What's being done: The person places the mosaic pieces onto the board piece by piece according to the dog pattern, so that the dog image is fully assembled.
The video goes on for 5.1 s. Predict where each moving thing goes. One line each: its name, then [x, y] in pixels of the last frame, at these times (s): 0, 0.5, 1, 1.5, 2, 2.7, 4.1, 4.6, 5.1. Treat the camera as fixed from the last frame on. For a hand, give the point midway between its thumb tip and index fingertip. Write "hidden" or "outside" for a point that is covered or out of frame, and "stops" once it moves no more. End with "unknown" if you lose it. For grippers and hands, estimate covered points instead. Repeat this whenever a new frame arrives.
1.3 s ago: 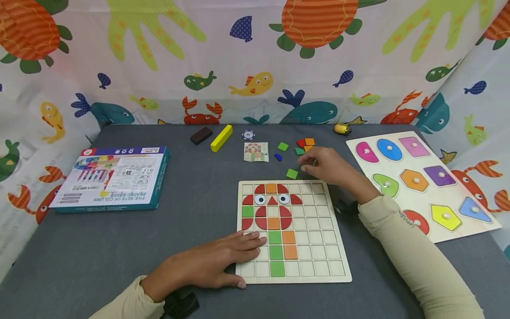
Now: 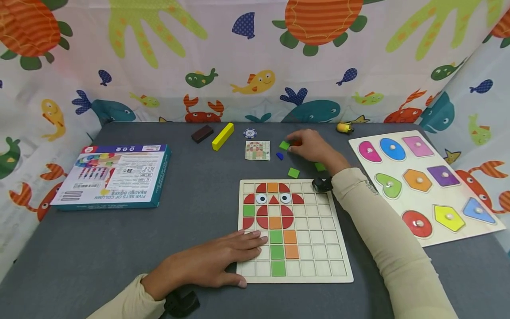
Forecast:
green square mosaic tile: [284, 145] [282, 148] [285, 145] [289, 164] [297, 199] [298, 209] stops
red quarter-circle mosaic tile: [300, 146] [300, 146] [300, 146] [300, 146] [300, 146] [300, 146] [297, 146] [301, 181] [301, 216]
right hand: [290, 144] [284, 148] [286, 146] [290, 162] [297, 196] [297, 185] [299, 146] [301, 180] [300, 215]

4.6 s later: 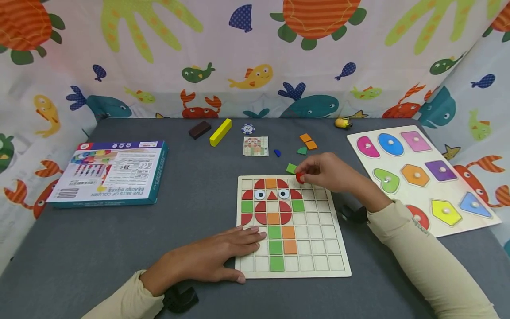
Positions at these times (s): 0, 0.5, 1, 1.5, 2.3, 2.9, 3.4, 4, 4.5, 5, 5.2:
red quarter-circle mosaic tile: [300, 177] [299, 213] [299, 217] stops
orange square mosaic tile: [311, 144] [311, 144] [311, 144] [311, 144] [311, 144] [310, 144] [314, 151] [313, 179] [303, 221] [301, 233] [302, 232]
right hand: [300, 177] [299, 211] [297, 216] [299, 213] [318, 163] [313, 146] [312, 152] [314, 176] [304, 218] [300, 229] [297, 212]

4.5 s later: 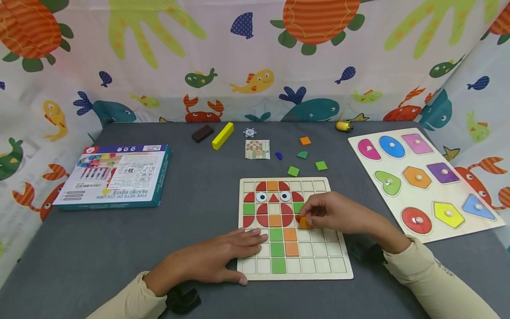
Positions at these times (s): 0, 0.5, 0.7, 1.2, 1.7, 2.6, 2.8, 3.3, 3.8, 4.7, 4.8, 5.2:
orange square mosaic tile: [304, 222] [302, 234] stops
orange square mosaic tile: [305, 141] [305, 141] [305, 141] [305, 141] [305, 141] [309, 149] [309, 158] [306, 204] [305, 245] stops
right hand: [306, 219] [301, 230] [298, 213] [304, 158] [306, 139] [310, 147] [310, 156] [305, 201] [302, 240] [316, 180] [320, 171] [313, 153]

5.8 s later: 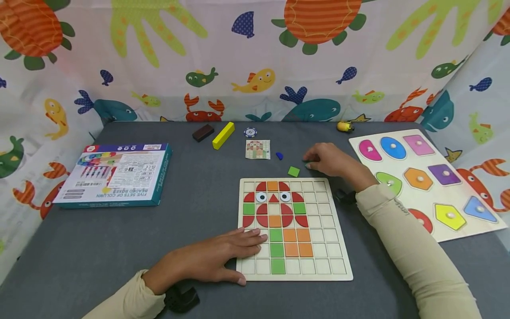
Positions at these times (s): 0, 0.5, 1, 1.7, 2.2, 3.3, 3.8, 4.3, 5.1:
teal quarter-circle mosaic tile: [306, 160] hidden hidden [316, 234] stops
green square mosaic tile: [321, 166] [321, 166] [321, 166] [321, 166] [321, 166] [334, 172] [325, 200] [318, 245] [320, 249]
right hand: [307, 162] [313, 165] [320, 171] [312, 231] [311, 205] [334, 174] [326, 196] [317, 241] [306, 221]

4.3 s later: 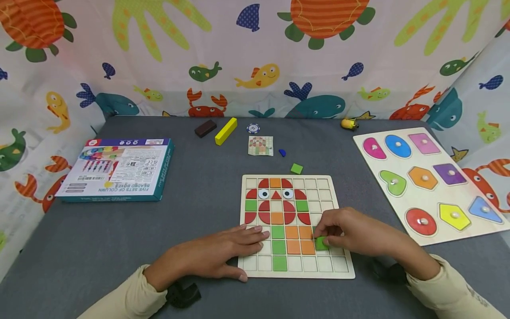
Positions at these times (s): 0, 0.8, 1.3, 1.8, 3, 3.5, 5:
green square mosaic tile: [296, 168] [296, 168] [296, 168] [298, 167] [327, 210] [322, 256] [325, 264]
right hand: [320, 239] [309, 219] [303, 172] [300, 167] [326, 207] [319, 252] [299, 158]

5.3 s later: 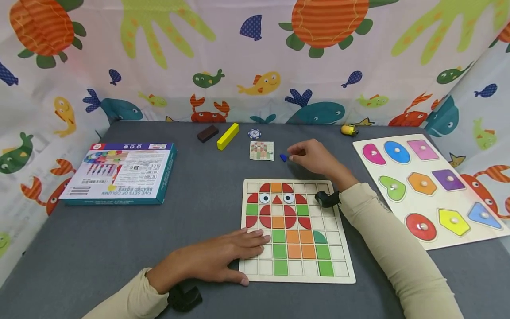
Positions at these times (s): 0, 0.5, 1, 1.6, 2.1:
small blue mosaic piece: [283, 157] [283, 156] [297, 160] [318, 181] [333, 221]
right hand: [291, 155] [282, 157] [298, 158] [319, 183] [330, 223]

